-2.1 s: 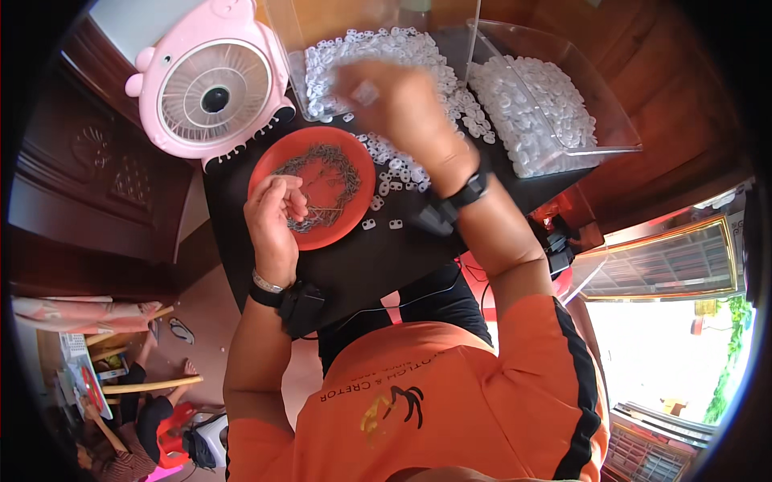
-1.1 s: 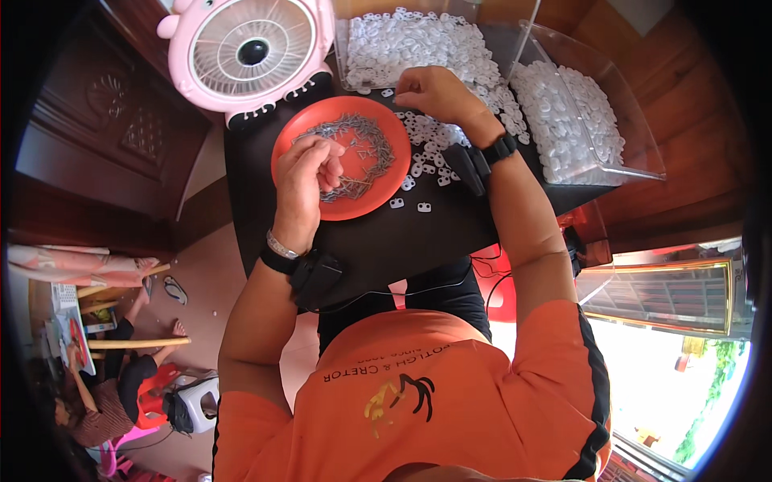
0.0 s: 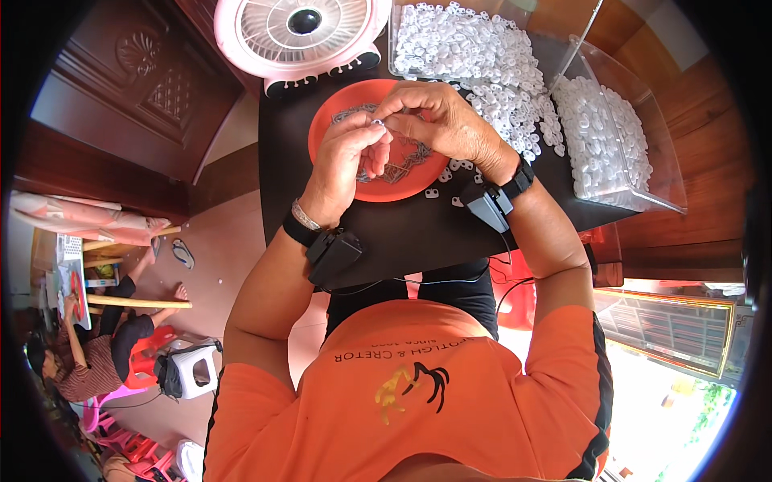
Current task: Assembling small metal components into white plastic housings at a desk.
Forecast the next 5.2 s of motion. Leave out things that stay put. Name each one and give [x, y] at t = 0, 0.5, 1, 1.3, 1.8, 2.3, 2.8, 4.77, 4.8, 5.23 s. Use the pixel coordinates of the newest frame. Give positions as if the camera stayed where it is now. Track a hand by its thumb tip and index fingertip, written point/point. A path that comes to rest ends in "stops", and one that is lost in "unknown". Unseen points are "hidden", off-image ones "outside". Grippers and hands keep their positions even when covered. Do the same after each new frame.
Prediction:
white plastic two-hole housing: [378, 123] [377, 130] [367, 114] [361, 114] [373, 119] stops
left hand: [376, 124]/[385, 138] [371, 121]/[378, 139] [364, 115]/[373, 131] [358, 113]/[368, 130] [370, 119]/[380, 134] stops
right hand: [389, 124]/[380, 118] [394, 127]/[386, 115] [404, 138]/[403, 133] [399, 124]/[399, 117] [393, 105]/[388, 107] [381, 112]/[385, 122] [383, 112]/[387, 124] [402, 109]/[389, 99] [401, 109]/[388, 100] [396, 108]/[385, 100]

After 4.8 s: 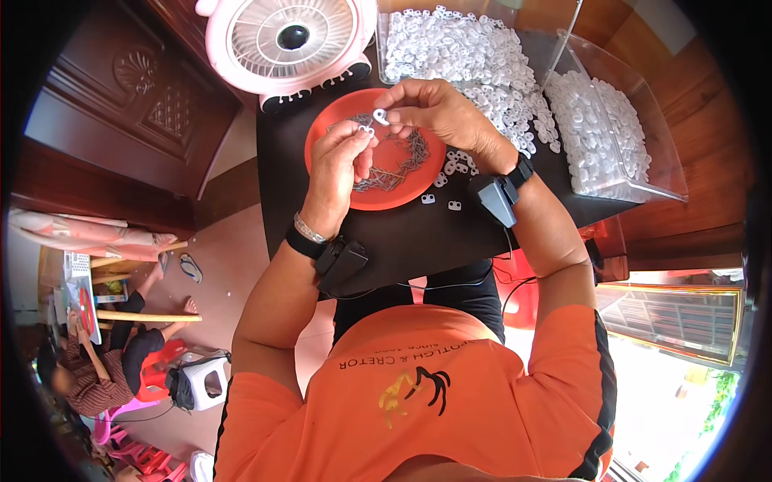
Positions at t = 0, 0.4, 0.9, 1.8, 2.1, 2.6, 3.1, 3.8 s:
white plastic housing cover: [380, 116] [376, 116] [374, 119] [367, 128] [373, 133] hidden hidden hidden
left hand: [364, 131]/[373, 144] [368, 132]/[375, 148] [368, 134]/[376, 148] [357, 131]/[372, 138] [359, 130]/[374, 141] [354, 133]/[371, 147] [348, 127]/[365, 132] outside/[222, 479]
right hand: [392, 117]/[380, 109] [387, 116]/[377, 110] [385, 121]/[376, 114] [375, 148]/[367, 124] [368, 152]/[360, 123] [366, 151]/[362, 132] [392, 109]/[391, 86] [627, 169]/[630, 156]

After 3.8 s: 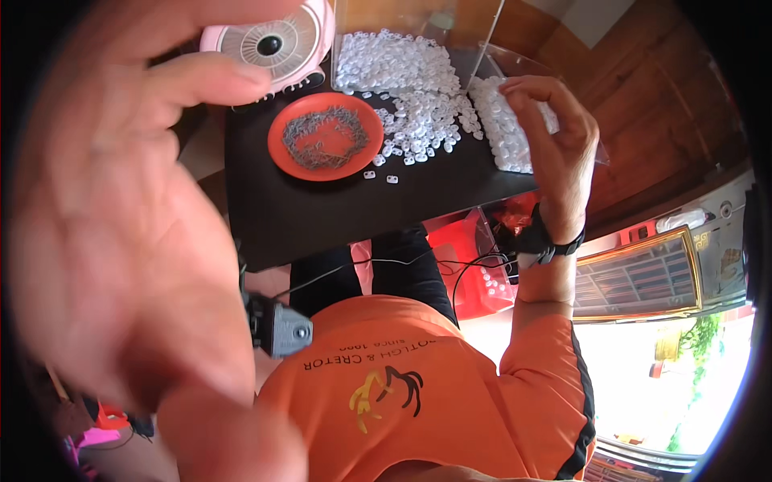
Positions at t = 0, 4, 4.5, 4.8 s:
right hand: [510, 99]/[512, 92] [700, 389]/[715, 389] [705, 368]/[723, 359] unknown

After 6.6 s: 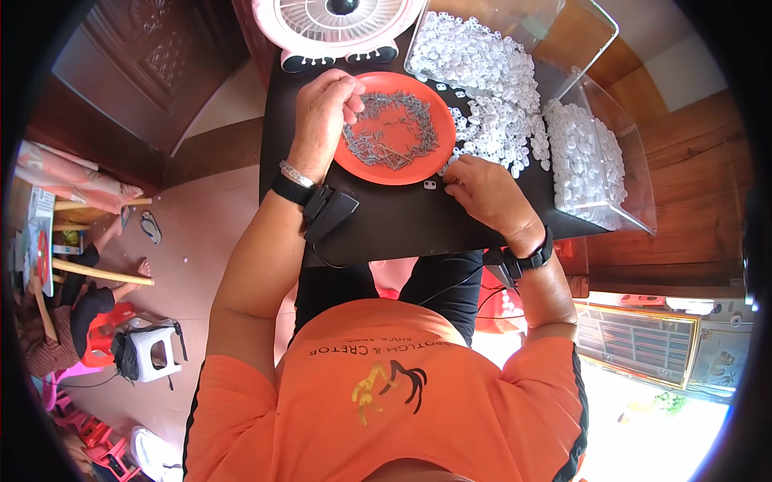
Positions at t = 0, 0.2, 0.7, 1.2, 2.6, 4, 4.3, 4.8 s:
white plastic two-hole housing: [453, 192] [453, 192] [453, 191] [453, 190] [373, 91] [367, 92] [374, 95] [384, 102]
left hand: [351, 79]/[364, 90] [355, 80]/[367, 92] [356, 81]/[367, 94] [360, 83]/[371, 95] [367, 89]/[380, 95] [363, 86]/[366, 99] [373, 93]/[376, 104] [378, 100]/[383, 108]
right hand: [453, 190]/[453, 182] [458, 195]/[459, 184] [458, 194]/[460, 186] [457, 193]/[463, 186] [380, 95]/[378, 86] [385, 91]/[391, 101] [391, 81]/[389, 93] [384, 94]/[385, 104]

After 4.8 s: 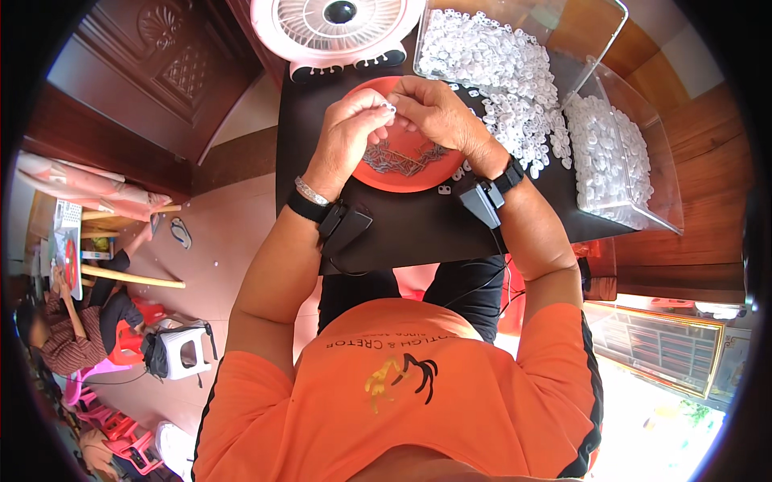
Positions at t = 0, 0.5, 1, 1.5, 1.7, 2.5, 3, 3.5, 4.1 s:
white plastic two-hole housing: [390, 110] [376, 102] [387, 109] [389, 111] [390, 114] [376, 102] [382, 106] [384, 106] [394, 108]
left hand: [384, 107]/[390, 115] [367, 101]/[377, 111] [385, 108]/[389, 118] [387, 112]/[387, 124] [388, 115]/[387, 127] [375, 103]/[377, 113] [377, 103]/[377, 121] [382, 106]/[383, 120] [389, 111]/[394, 121]
right hand: [390, 100]/[392, 111] [391, 100]/[389, 107] [395, 92]/[399, 105] [396, 99]/[395, 107] [394, 103]/[394, 109] [468, 63]/[469, 61] [486, 120]/[483, 109] [473, 92]/[470, 86] [406, 110]/[393, 99]

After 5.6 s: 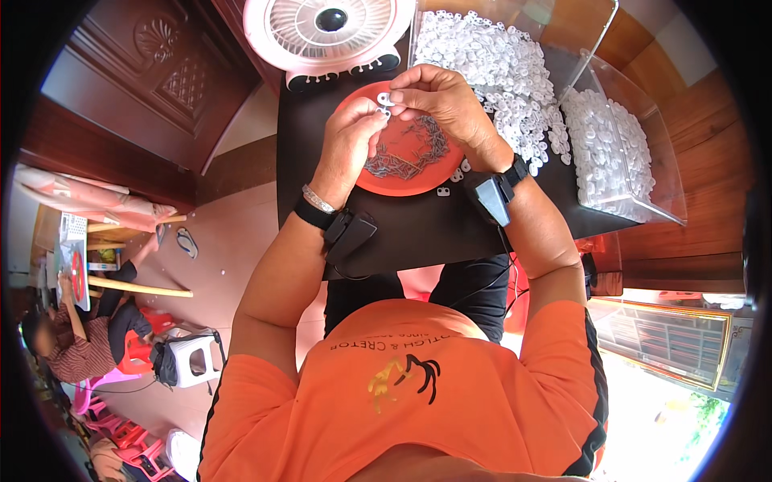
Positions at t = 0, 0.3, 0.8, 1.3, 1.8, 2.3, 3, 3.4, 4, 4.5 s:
white plastic two-hole housing: hidden hidden hidden hidden hidden hidden [467, 103] [467, 92] [461, 95] [392, 116]
left hand: [384, 114]/[384, 127] [383, 115]/[383, 127] [375, 109]/[383, 119] [371, 106]/[380, 120] [371, 108]/[381, 123] [361, 101]/[375, 112] [381, 105]/[389, 118] [383, 108]/[390, 122] [389, 112]/[395, 124] [384, 103]/[399, 122]
right hand: [395, 95]/[393, 90] [390, 107]/[384, 100] [385, 122]/[378, 103] [376, 130]/[375, 105] [378, 124]/[385, 115] [546, 29]/[557, 12] [471, 108]/[471, 104] [470, 93]/[472, 93] [462, 91]/[468, 95] [399, 111]/[400, 107]

